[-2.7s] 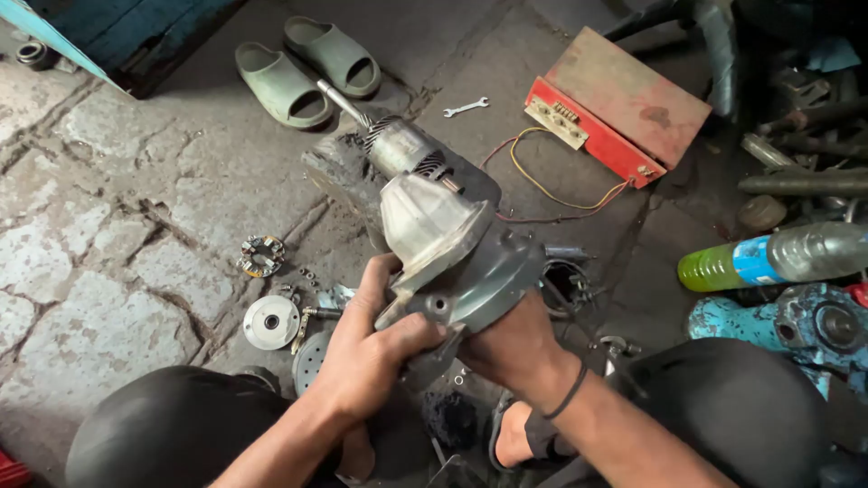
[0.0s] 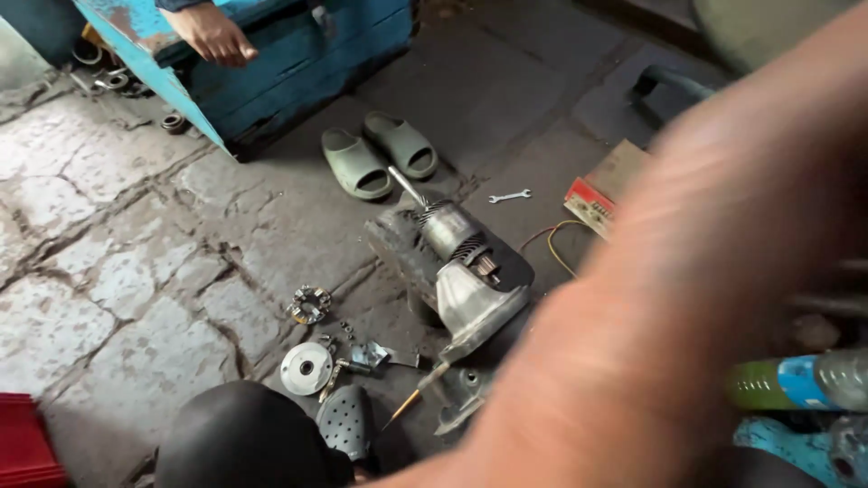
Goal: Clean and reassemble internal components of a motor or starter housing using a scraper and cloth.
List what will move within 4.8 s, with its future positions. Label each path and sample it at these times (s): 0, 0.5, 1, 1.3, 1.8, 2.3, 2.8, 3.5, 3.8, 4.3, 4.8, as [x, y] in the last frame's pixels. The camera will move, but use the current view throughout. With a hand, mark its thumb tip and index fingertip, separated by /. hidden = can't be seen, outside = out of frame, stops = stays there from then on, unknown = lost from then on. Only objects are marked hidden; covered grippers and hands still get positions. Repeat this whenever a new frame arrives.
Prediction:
metal starter housing with two long bolts: [477, 332] [506, 360] [501, 358] [521, 366] [521, 393] [522, 404] [477, 357] [520, 461] [519, 445] [521, 428] [509, 447]
dirty greasy rag: hidden hidden hidden [635, 371] [495, 338] [489, 360] [581, 381] [504, 388] [526, 384] [559, 403] [522, 392]
left hand: outside/[520, 316] [490, 310]/[518, 339] [468, 321]/[501, 329] [491, 320]/[500, 315] [474, 404]/[492, 342] [490, 429]/[494, 349] [439, 399]/[461, 298] outside/[502, 356] outside/[507, 372] outside/[511, 352] [497, 477]/[512, 348]
right hand: [507, 407]/[511, 373] [489, 381]/[491, 359] [522, 419]/[502, 403] [486, 418]/[476, 389] [473, 390]/[471, 342] [474, 405]/[479, 351] [580, 417]/[569, 380] [523, 419]/[540, 397] [522, 398]/[544, 373] [538, 400]/[530, 355] [557, 407]/[542, 374]

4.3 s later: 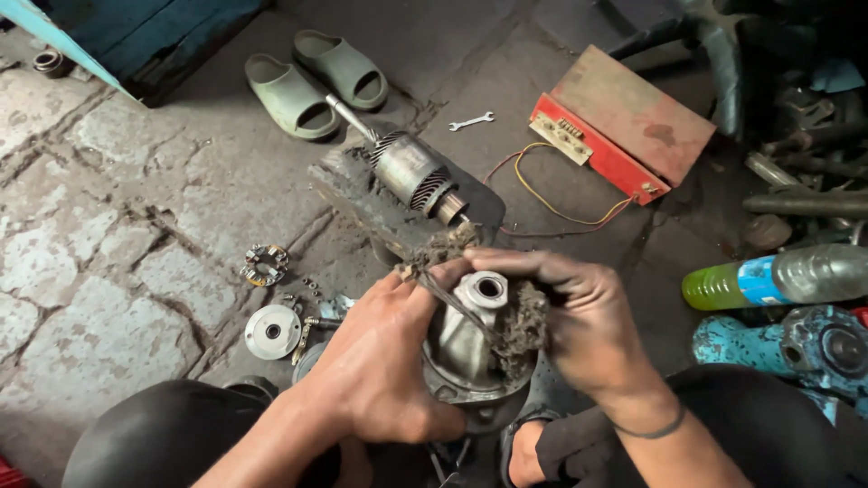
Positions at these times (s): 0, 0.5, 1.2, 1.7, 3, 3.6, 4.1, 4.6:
metal starter housing with two long bolts: [475, 346] [462, 368] [471, 353] [469, 346] [416, 269] [376, 246] [354, 226] [354, 238]
dirty greasy rag: [515, 314] [472, 309] [491, 306] [496, 309] [691, 211] [706, 223] [649, 192] [638, 260]
left hand: [460, 417]/[462, 265] [454, 397]/[461, 260] [453, 399]/[458, 288] [457, 402]/[465, 262] [423, 337]/[377, 199] [373, 288]/[335, 197] [261, 214]/[319, 190] [261, 206]/[315, 188]
right hand: [493, 314]/[481, 266] [512, 320]/[493, 287] [506, 327]/[492, 276] [533, 332]/[510, 281] [766, 208]/[749, 173] outside/[806, 147] [697, 207]/[685, 157] [724, 186]/[672, 183]

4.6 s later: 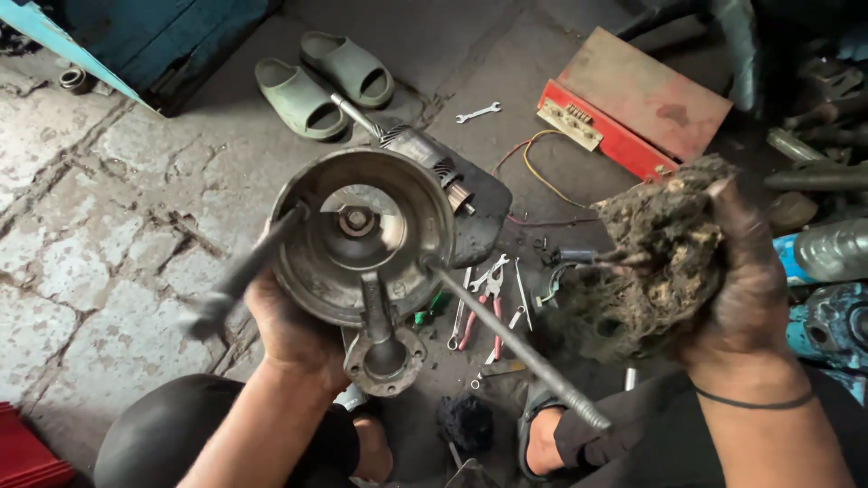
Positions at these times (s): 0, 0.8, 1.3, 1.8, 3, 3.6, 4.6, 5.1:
metal starter housing with two long bolts: [364, 247] [382, 245] [372, 235] [370, 242] [335, 232] [355, 237] [337, 229] [322, 235]
dirty greasy rag: [648, 260] [576, 250] [540, 301] [432, 295] [486, 288] [403, 357] [484, 272] [548, 272]
left hand: [272, 219]/[325, 199] [274, 228]/[358, 210] [273, 234]/[341, 211] [281, 241]/[345, 210] [233, 248]/[301, 210] [254, 242]/[312, 213] [267, 244]/[337, 217] [275, 252]/[336, 228]
right hand: [734, 183]/[681, 180] [610, 256]/[600, 191] [552, 263]/[533, 238] [460, 330]/[460, 295] [518, 343]/[544, 302] [399, 396]/[399, 366] [488, 292]/[481, 278] [620, 266]/[597, 252]

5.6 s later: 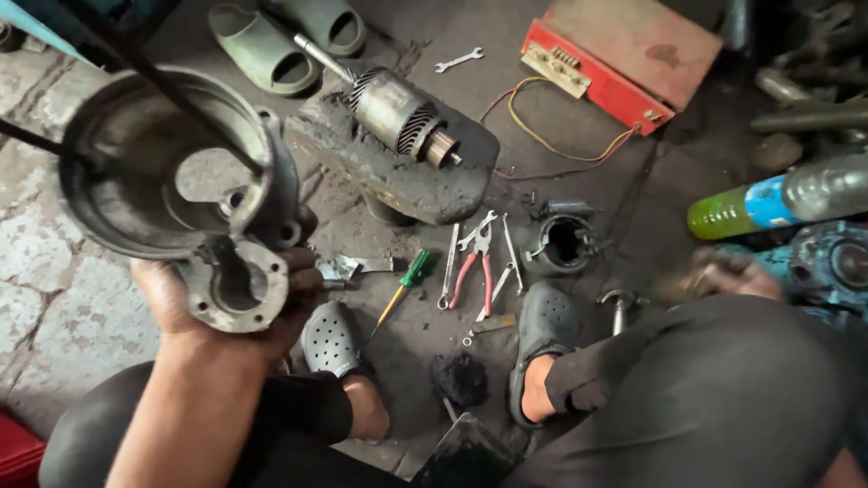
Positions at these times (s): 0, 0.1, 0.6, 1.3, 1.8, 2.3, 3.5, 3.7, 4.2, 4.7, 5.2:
metal starter housing with two long bolts: [176, 176] [154, 182] [139, 226] [288, 207] [324, 207] [353, 201] [405, 177] [363, 177] [322, 176] [319, 191] [323, 178]
dirty greasy rag: [692, 278] [647, 316] hidden hidden hidden hidden hidden hidden hidden hidden [655, 193]
flat metal scraper blade with yellow patch: [494, 323] [494, 323] [494, 323] [494, 323] [512, 276] [534, 223] [518, 183] [533, 200] [605, 208] [663, 215] [712, 221]
left hand: [140, 205]/[278, 210] [129, 216]/[268, 213] [119, 242]/[247, 234] [224, 232]/[293, 218] [251, 218]/[337, 198] [293, 205]/[377, 190] [333, 188]/[409, 167] [300, 189]/[379, 170] [271, 189]/[340, 170] [265, 199]/[342, 187] [276, 182]/[394, 161]
right hand: [811, 320]/[796, 302] [773, 329]/[759, 312] [656, 276]/[655, 262] [508, 343]/[503, 321] [492, 353]/[486, 341] [538, 243]/[536, 228] [501, 197]/[490, 180] [543, 182]/[523, 188] [780, 215]/[791, 200] [674, 312]/[676, 299] [686, 250]/[685, 230]

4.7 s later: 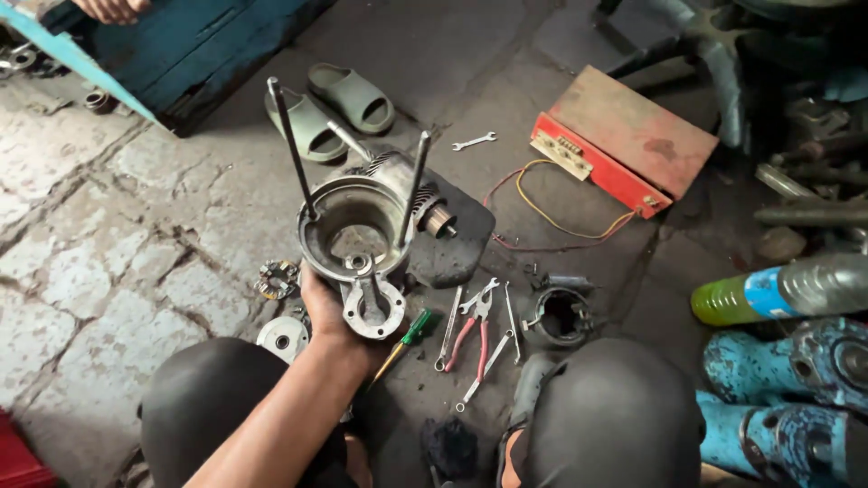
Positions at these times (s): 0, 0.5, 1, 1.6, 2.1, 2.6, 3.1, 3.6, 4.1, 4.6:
metal starter housing with two long bolts: [357, 237] [367, 227] [357, 230] [358, 238] [356, 245] [350, 247] [339, 236] [294, 221] [281, 252] [339, 251]
dirty greasy rag: hidden [645, 263] [470, 262] [454, 269] [453, 282] [440, 278] [434, 284] [409, 264] [412, 282] [434, 304]
flat metal scraper blade with yellow patch: [652, 283] [698, 292] hidden hidden hidden [447, 316] [450, 316] [454, 317] [488, 299] [480, 305]
left hand: [311, 240]/[376, 236] [330, 226]/[424, 217] [337, 229]/[418, 205] [325, 234]/[413, 217] [322, 242]/[392, 223] [310, 251]/[381, 230] [298, 245]/[361, 220] [237, 245]/[299, 210] [276, 257]/[322, 237] [324, 256]/[376, 241]
right hand: [671, 381]/[673, 369] [673, 315]/[672, 297] [513, 210]/[498, 215] [504, 271]/[498, 246] [493, 273]/[490, 241] [444, 316]/[457, 312] [443, 342]/[469, 332] [479, 336]/[509, 334] [524, 305]/[552, 358] [473, 371]/[511, 365]

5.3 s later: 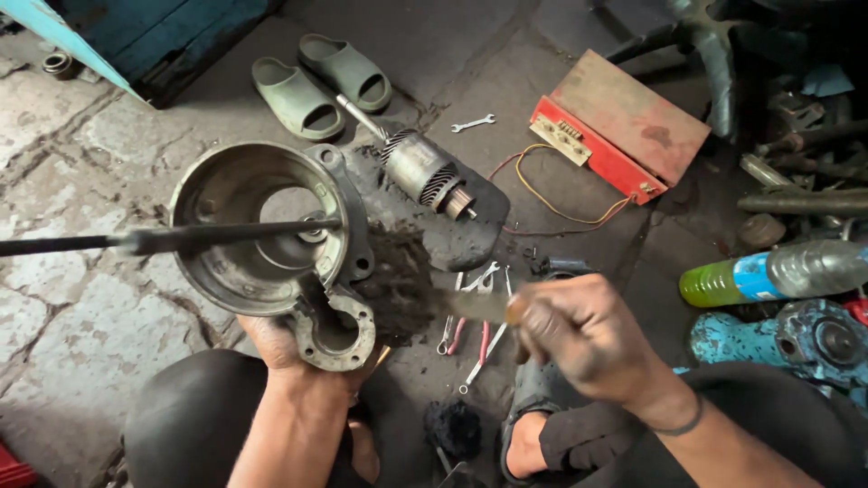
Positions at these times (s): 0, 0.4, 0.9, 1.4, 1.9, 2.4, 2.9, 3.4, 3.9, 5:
metal starter housing with two long bolts: [269, 237] [286, 240] [313, 250] [370, 268] [441, 236] [454, 236] [462, 231] stops
dirty greasy rag: [397, 282] [412, 291] [430, 293] [568, 252] [593, 258] [620, 264] [648, 270] stops
flat metal scraper blade with yellow patch: [477, 306] [499, 308] [546, 319] [673, 260] [658, 229] [547, 273] [523, 279] [528, 253] [536, 266] [526, 281]
left hand: [238, 253]/[311, 213] [233, 254]/[300, 215] [272, 256]/[348, 228] [327, 260]/[435, 254] [376, 235]/[456, 233] [403, 236]/[479, 240] [413, 232]/[479, 221] [409, 224]/[474, 214] [405, 229]/[470, 225] [408, 228]/[469, 217]
right hand: [521, 296]/[527, 341] [561, 289]/[549, 322] [582, 307]/[586, 346] [672, 243]/[651, 245] [675, 216]/[660, 225] [558, 257]/[580, 260] [511, 282]/[521, 263] [510, 278]/[514, 272] [521, 280]/[524, 274] [513, 297]/[519, 302]

